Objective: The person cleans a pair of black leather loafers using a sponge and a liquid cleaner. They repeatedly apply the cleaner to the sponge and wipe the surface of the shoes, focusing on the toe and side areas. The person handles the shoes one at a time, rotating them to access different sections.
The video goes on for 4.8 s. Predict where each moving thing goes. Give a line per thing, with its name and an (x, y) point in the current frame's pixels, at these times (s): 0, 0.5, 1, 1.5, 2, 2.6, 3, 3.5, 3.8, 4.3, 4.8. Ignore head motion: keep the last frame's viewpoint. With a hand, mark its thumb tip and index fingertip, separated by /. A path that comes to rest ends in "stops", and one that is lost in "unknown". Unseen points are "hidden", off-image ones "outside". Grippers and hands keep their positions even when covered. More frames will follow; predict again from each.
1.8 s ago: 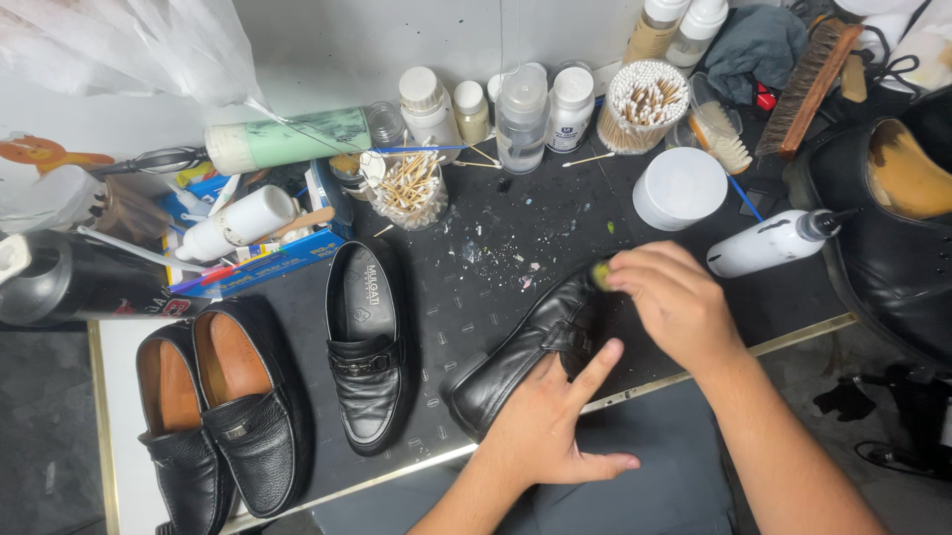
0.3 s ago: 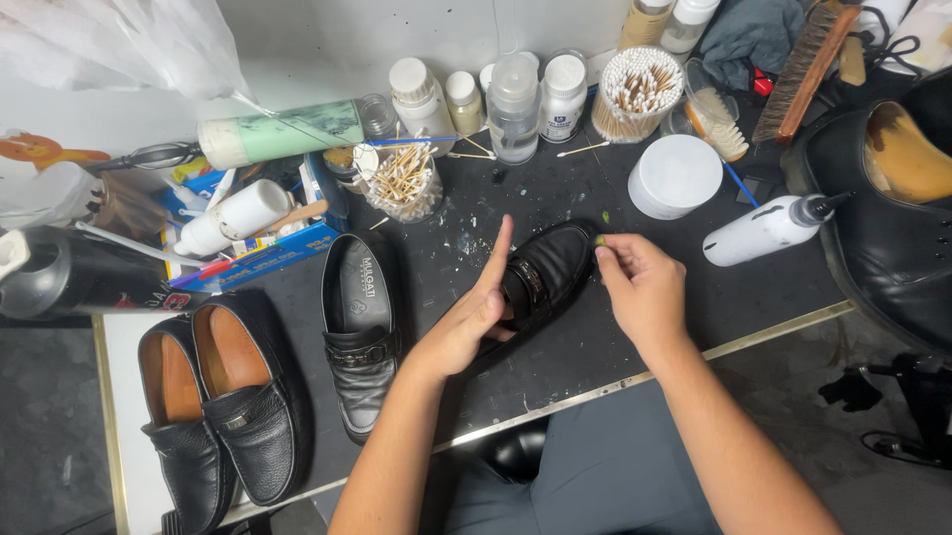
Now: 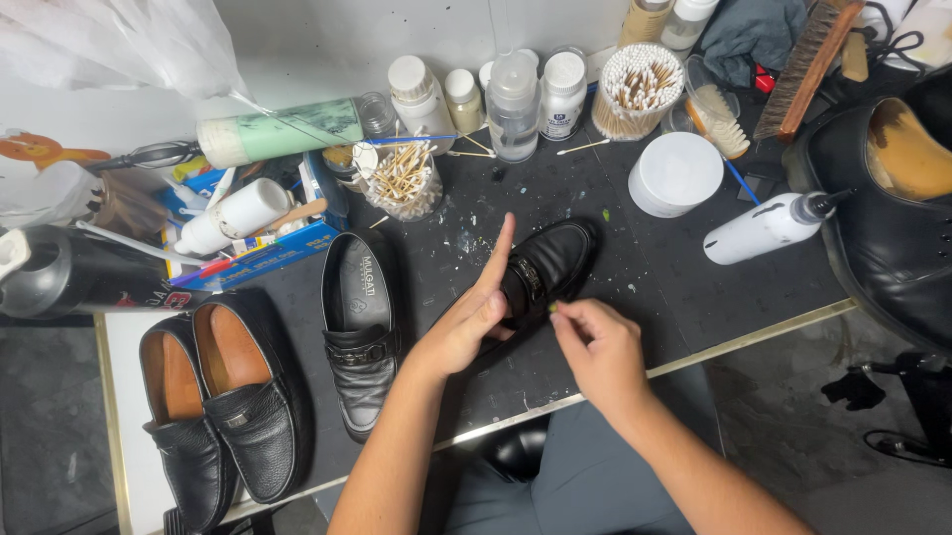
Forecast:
black leather loafer with buckle: (528, 282) (510, 270) (514, 274) (537, 277) (549, 263) stops
small black and yellow sponge: (555, 306) (599, 229) (517, 317) (529, 399) (693, 318) (674, 330) (647, 316) (642, 309) (635, 302) stops
white squeeze bottle with black nozzle: (765, 227) (765, 227) (765, 227) (765, 227) (765, 227) (765, 227) (765, 227) (745, 240) (789, 276) (779, 290) (773, 293)
left hand: (494, 298)/(502, 218) (326, 275)/(445, 200) (368, 269)/(454, 216) (440, 256)/(482, 219) (646, 345)/(588, 268) (690, 356)/(663, 311) (653, 331)/(634, 296) (654, 325)/(636, 298) (644, 319)/(624, 294) stops
right hand: (558, 317)/(558, 310) (610, 244)/(617, 233) (530, 328)/(526, 319) (551, 408)/(540, 397) (710, 323)/(696, 306) (698, 337)/(698, 324) (824, 286)/(739, 265) (805, 239)/(735, 223) (827, 283)/(797, 250) (787, 300)/(792, 266) (773, 303)/(790, 269)

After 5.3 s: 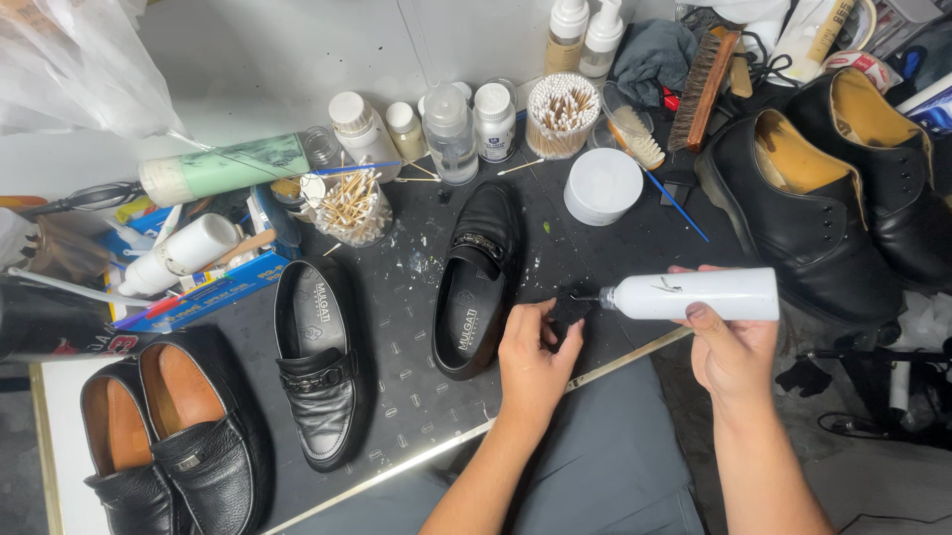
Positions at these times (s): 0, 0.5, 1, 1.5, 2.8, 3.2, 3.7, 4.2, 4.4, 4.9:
black leather loafer with buckle: (476, 279) (476, 279) (476, 279) (476, 279) (496, 267) (516, 268) (514, 270) (512, 261) (512, 256) (500, 287)
small black and yellow sponge: (570, 308) (567, 306) (529, 371) (497, 322) (643, 307) (598, 332) (598, 310) (585, 289) (564, 315) (562, 310)
white squeeze bottle with black nozzle: (692, 294) (694, 285) (689, 241) (675, 228) stops
left hand: (578, 324)/(555, 304) (579, 323)/(558, 305) (543, 391)/(513, 358) (511, 348)/(480, 317) (503, 343)/(546, 273) (490, 321)/(545, 240) (456, 320)/(515, 217) (428, 306)/(493, 202) (407, 296)/(476, 186) (409, 323)/(453, 200)
right hand: (694, 306)/(705, 273) (718, 281)/(696, 268) (711, 234)/(658, 238) (650, 288)/(617, 304) (655, 324)/(653, 293) (599, 341)/(607, 317) (600, 317)/(602, 296) (588, 302)/(591, 282) (574, 312)/(576, 299) (567, 316)/(573, 303)

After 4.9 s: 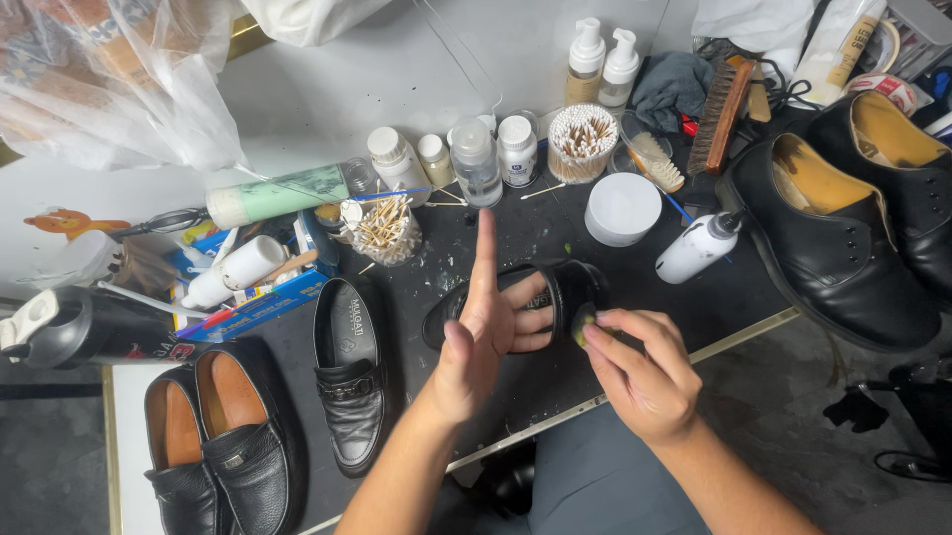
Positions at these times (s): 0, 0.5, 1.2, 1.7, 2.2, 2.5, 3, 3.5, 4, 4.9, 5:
black leather loafer with buckle: (524, 302) (506, 310) (478, 328) (473, 333) (473, 334) (471, 331) (471, 332) (491, 348) (502, 360) (473, 331) (472, 329)
small black and yellow sponge: (583, 325) (579, 317) (575, 309) (580, 308) (538, 266) (576, 289) (562, 268) (583, 303) (575, 303) (585, 304) (581, 321)
left hand: (440, 328)/(482, 222) (432, 333)/(457, 240) (476, 315)/(482, 254) (494, 293)/(505, 255) (491, 299)/(505, 256) (479, 294)/(496, 256) (491, 305)/(503, 259) (534, 384)/(507, 297) (588, 443)/(522, 329) (487, 324)/(504, 258) (479, 313)/(503, 255)
right hand: (588, 332)/(593, 319) (582, 326)/(588, 318) (577, 314)/(581, 304) (580, 314)/(582, 309) (549, 265)/(543, 260) (581, 300)/(580, 291) (570, 275)/(564, 269) (599, 305)/(590, 295) (592, 302)/(583, 291) (590, 315)/(584, 304) (590, 326)/(585, 316)

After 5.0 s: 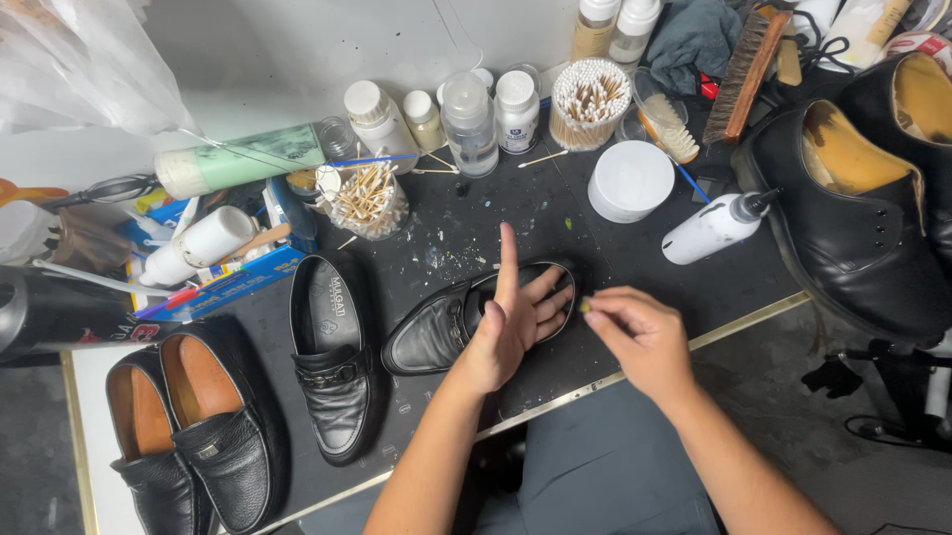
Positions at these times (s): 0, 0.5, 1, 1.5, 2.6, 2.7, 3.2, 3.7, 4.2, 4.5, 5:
black leather loafer with buckle: (470, 318) (482, 315) (481, 314) (489, 321) (461, 313) (461, 313) (458, 315) (509, 338) (525, 343) (526, 378) (521, 312)
small black and yellow sponge: (586, 305) (595, 274) (575, 265) (542, 322) (498, 245) (492, 252) (463, 284) (563, 308) (623, 319) (641, 317) (660, 312)
left hand: (480, 304)/(503, 233) (482, 367)/(454, 273) (471, 397)/(375, 333) (500, 407)/(405, 346) (433, 389)/(387, 337) (434, 389)/(386, 338) (438, 391)/(384, 340) (509, 423)/(408, 371) (550, 369)/(523, 348) (538, 361)/(525, 369) (501, 286)/(495, 315)
right hand: (595, 311)/(590, 299) (597, 288)/(597, 272) (578, 279)/(580, 267) (549, 333)/(548, 319) (504, 262)/(504, 244) (497, 268)/(498, 253) (473, 295)/(474, 286) (572, 324)/(570, 312) (653, 311)/(634, 300) (663, 308)/(644, 301) (685, 304)/(658, 298)

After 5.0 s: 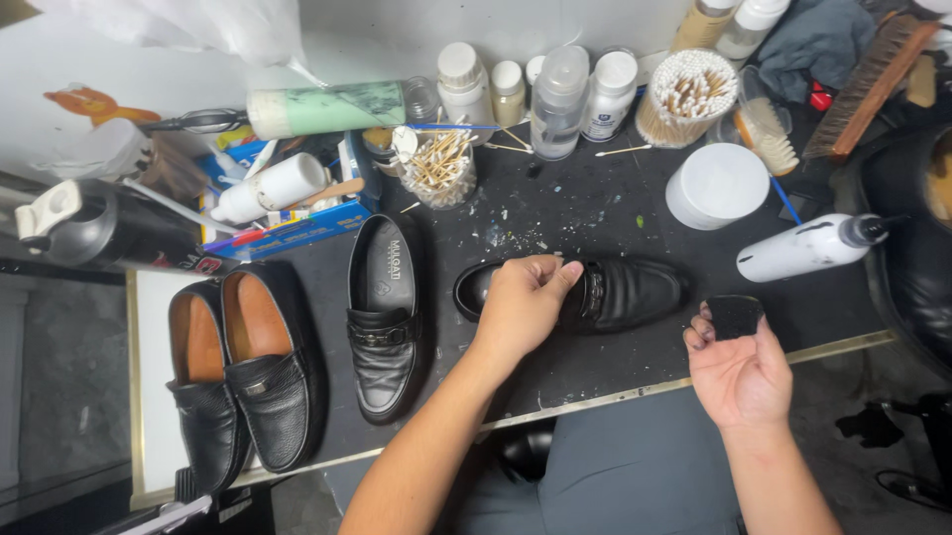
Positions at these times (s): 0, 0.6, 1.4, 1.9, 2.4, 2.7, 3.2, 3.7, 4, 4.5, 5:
small black and yellow sponge: (733, 317) (689, 349) (649, 356) (637, 351) (622, 329) (617, 326) (615, 328) (620, 327) (620, 326) (620, 330) (625, 334)
white squeeze bottle with black nozzle: (806, 247) (806, 247) (806, 247) (820, 245) (778, 325) (759, 328) (752, 332) (769, 333) (790, 331) (813, 280) (840, 240)
left hand: (574, 263)/(561, 292) (694, 374)/(684, 312) (655, 378)/(641, 330) (644, 374)/(630, 325) (631, 352)/(610, 309) (627, 350)/(606, 306) (626, 352)/(604, 308) (628, 351)/(607, 307) (628, 351)/(607, 307) (629, 353)/(606, 309) (632, 359)/(612, 312)
right hand: (763, 313)/(733, 302) (722, 347)/(700, 330) (847, 305)/(747, 270) (858, 259)/(791, 229) (789, 337)/(793, 297) (758, 341)/(783, 306) (742, 346)/(778, 311) (756, 348)/(792, 316) (776, 345)/(814, 316) (875, 272)/(807, 258) (843, 240)/(778, 238)

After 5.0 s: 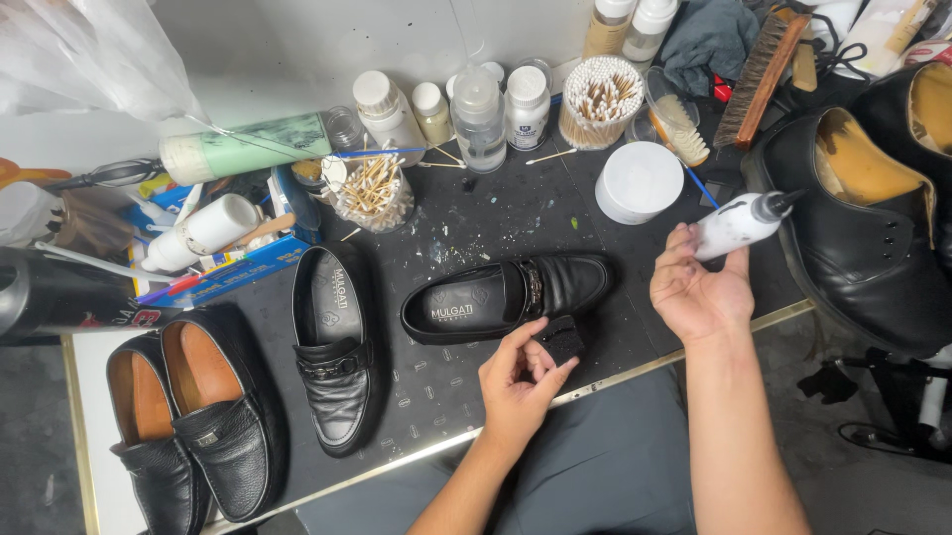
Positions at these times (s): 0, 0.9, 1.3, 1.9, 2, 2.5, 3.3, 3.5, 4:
small black and yellow sponge: (561, 339) (587, 336) (562, 294) (557, 276) (549, 302) (558, 302) (544, 316) (586, 285) (594, 275)
left hand: (571, 362)/(545, 320) (584, 366)/(551, 306) (523, 280)/(497, 279) (513, 279)/(488, 287) stops
right hand: (745, 223)/(689, 228) (615, 327)/(593, 312) (579, 304)/(574, 286) (569, 294)/(566, 280) (567, 308)/(563, 294) (572, 310)/(567, 300) (558, 330)/(552, 316) (592, 300)/(589, 287) (594, 291)/(595, 280)

